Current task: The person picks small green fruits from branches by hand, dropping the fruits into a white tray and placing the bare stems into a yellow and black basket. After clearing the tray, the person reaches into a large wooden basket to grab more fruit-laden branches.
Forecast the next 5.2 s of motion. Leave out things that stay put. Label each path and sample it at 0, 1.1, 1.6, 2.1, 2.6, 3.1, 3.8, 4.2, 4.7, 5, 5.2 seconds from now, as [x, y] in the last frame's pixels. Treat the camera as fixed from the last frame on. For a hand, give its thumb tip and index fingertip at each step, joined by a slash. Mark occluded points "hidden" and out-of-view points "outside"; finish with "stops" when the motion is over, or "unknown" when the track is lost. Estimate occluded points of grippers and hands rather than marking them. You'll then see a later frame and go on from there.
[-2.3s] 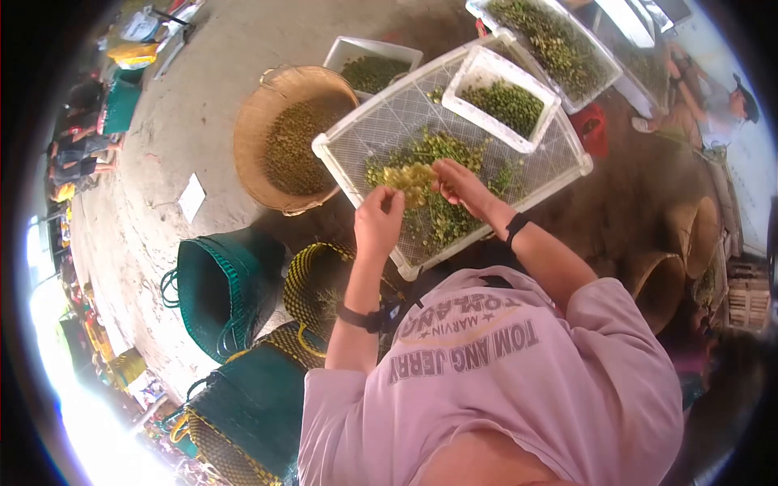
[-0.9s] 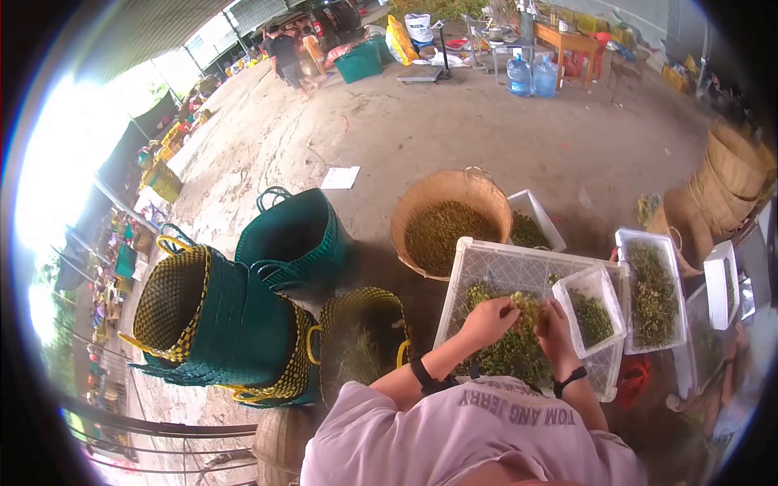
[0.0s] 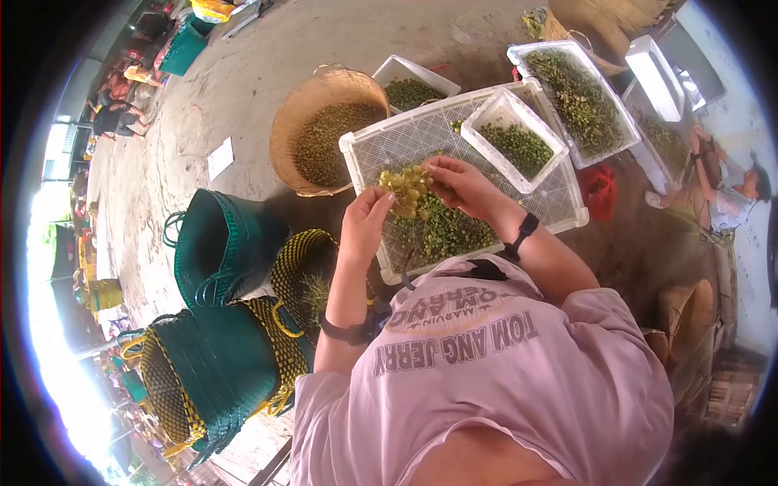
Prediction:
branch of yellow-green fruits: [405, 187] [388, 176] [383, 170] [383, 172] [401, 166] [394, 158] [345, 186] [335, 190] [351, 174] [366, 168] [382, 162]
left hand: [389, 193]/[394, 200] [368, 187]/[373, 193] [373, 181]/[379, 187] [379, 182]/[383, 189] [394, 173]/[403, 181] [392, 165]/[396, 171] [345, 198]/[351, 204] [334, 201]/[338, 206] [351, 186]/[356, 189] [366, 181]/[371, 184] [380, 179]/[385, 182]
right hand: [433, 166]/[429, 173] [429, 172]/[421, 188] [420, 185]/[414, 196] [403, 184]/[397, 188] [417, 189]/[404, 184] [413, 164]/[407, 170] [327, 114]/[328, 118] [321, 103]/[327, 105] [360, 176]/[362, 188] [390, 163]/[390, 174] [396, 161]/[397, 174]

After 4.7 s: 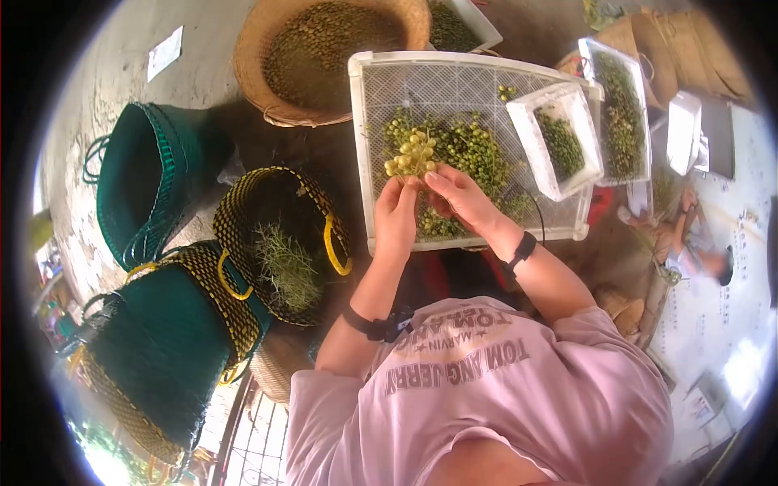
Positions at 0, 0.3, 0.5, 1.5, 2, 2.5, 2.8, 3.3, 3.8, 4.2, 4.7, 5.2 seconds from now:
branch of yellow-green fruits: [413, 156] [454, 167] [494, 180] [548, 229] [521, 247] [506, 250] [502, 241] [521, 253] [517, 259] [512, 263] [506, 260] [484, 246]
left hand: [410, 178]/[417, 185] [449, 190]/[455, 197] [485, 207]/[487, 211] [533, 248]/[528, 256] [509, 270]/[508, 252] [493, 250]/[484, 242] [490, 242]/[482, 238] [505, 255]/[496, 246] [509, 255]/[500, 255] [502, 257]/[501, 261] [496, 254]/[493, 261] [471, 237]/[471, 244]
right hand: [433, 170]/[426, 185] [499, 179]/[491, 195] [517, 190]/[508, 205] [572, 231]/[558, 227] [542, 233]/[534, 239] [569, 236]/[553, 253] [553, 228]/[541, 244] [559, 223]/[551, 239] [547, 235]/[536, 232] [557, 227]/[540, 234] [537, 233]/[523, 237] [521, 225]/[506, 225]

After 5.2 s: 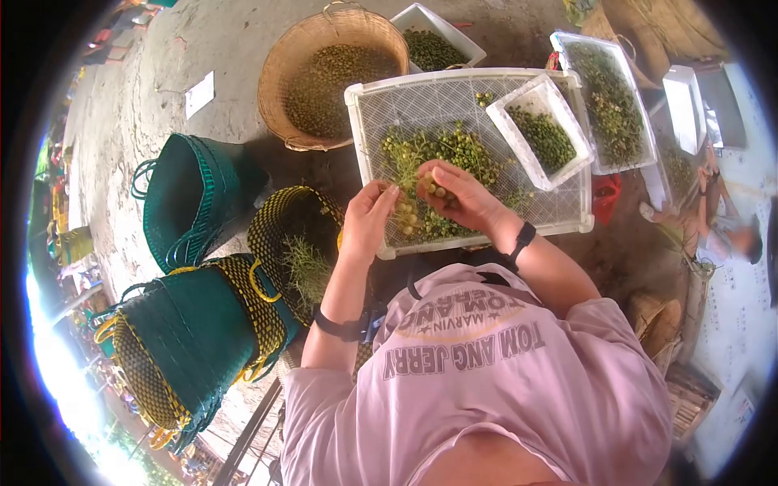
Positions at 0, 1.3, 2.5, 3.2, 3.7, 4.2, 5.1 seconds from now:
branch of yellow-green fruits: [406, 194] [352, 148] [448, 214] [444, 210] stops
left hand: [393, 188]/[399, 196] [343, 159]/[350, 164] [445, 210]/[437, 210] [427, 211]/[434, 220] [442, 220]/[439, 220] [442, 217]/[441, 217] [443, 217]/[447, 222]
right hand: [432, 172]/[424, 176] [349, 152]/[353, 156] [457, 199]/[452, 207] [458, 206]/[449, 225] [475, 189]/[464, 202] [462, 204]/[457, 211] [459, 207]/[453, 221]

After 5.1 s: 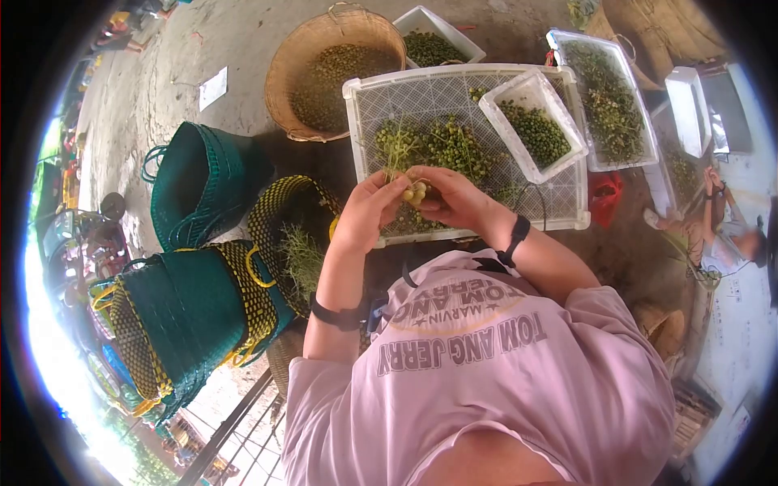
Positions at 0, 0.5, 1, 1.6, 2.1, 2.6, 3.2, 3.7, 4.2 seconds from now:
branch of yellow-green fruits: [401, 168] [388, 157] [384, 153] [362, 142] [284, 160] [275, 182] hidden hidden hidden
branch of green fruits: hidden hidden hidden hidden hidden hidden [385, 140] [403, 128] [420, 119]
left hand: [400, 179]/[406, 184] [390, 171]/[393, 175] [381, 168]/[386, 173] [377, 158]/[379, 169] [297, 171]/[304, 169] [279, 208]/[278, 200] [390, 153]/[385, 150] [396, 139]/[394, 139] [410, 124]/[412, 125]
right hand: [418, 170]/[412, 184] [410, 173]/[407, 182] [406, 170]/[404, 179] [388, 161]/[385, 170] [345, 115]/[337, 120] [325, 53]/[328, 57] [436, 183]/[436, 185] [445, 175]/[442, 179] [424, 151]/[428, 141]

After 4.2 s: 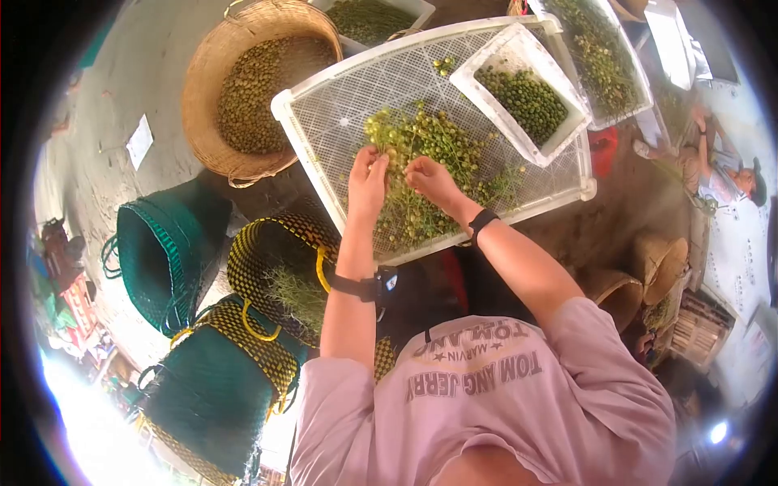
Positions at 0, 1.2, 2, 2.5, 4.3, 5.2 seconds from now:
branch of green fruits: [388, 136] [447, 163] [513, 198] [498, 201] hidden [482, 269]
left hand: [380, 155]/[381, 152] [447, 194]/[432, 181] [509, 235]/[497, 223] [472, 227]/[456, 214] unknown
right hand: [404, 177]/[404, 157] [506, 161]/[500, 154] [526, 188]/[495, 192] [498, 202]/[492, 213] unknown

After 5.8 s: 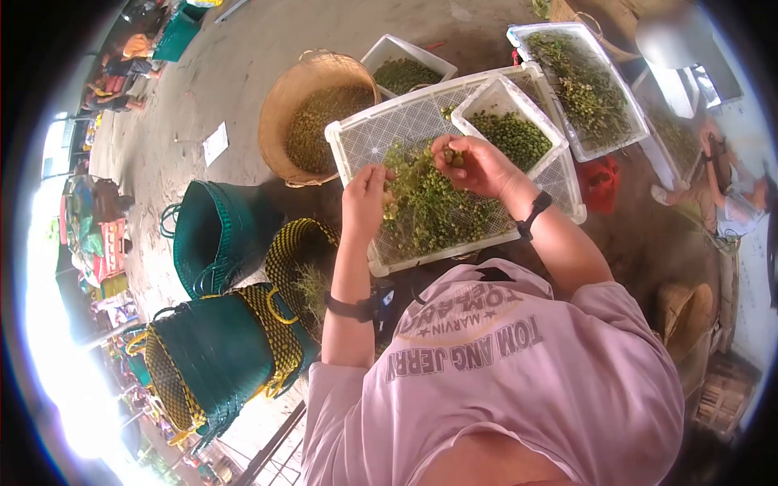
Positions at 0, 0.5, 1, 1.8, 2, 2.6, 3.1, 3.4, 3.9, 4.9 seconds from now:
branch of green fruits: [408, 174] [422, 179] [426, 190] [396, 187] [382, 182] [363, 174] [372, 179] [373, 174] [377, 183] [346, 202]
left hand: [380, 167]/[386, 173] [395, 172]/[409, 181] [399, 184]/[416, 191] [370, 183]/[382, 192] [358, 178]/[369, 188] [347, 166]/[363, 169] [357, 168]/[367, 168] [355, 166]/[366, 168] [360, 171]/[371, 169] [345, 200]/[351, 201]
right hand: [447, 140]/[446, 154] [416, 165]/[409, 173] [434, 162]/[420, 169] [416, 153]/[406, 163] [413, 150]/[404, 160] [400, 161]/[396, 177] [403, 172]/[400, 183] [401, 175]/[398, 182] [406, 185]/[404, 192] [298, 93]/[307, 97]

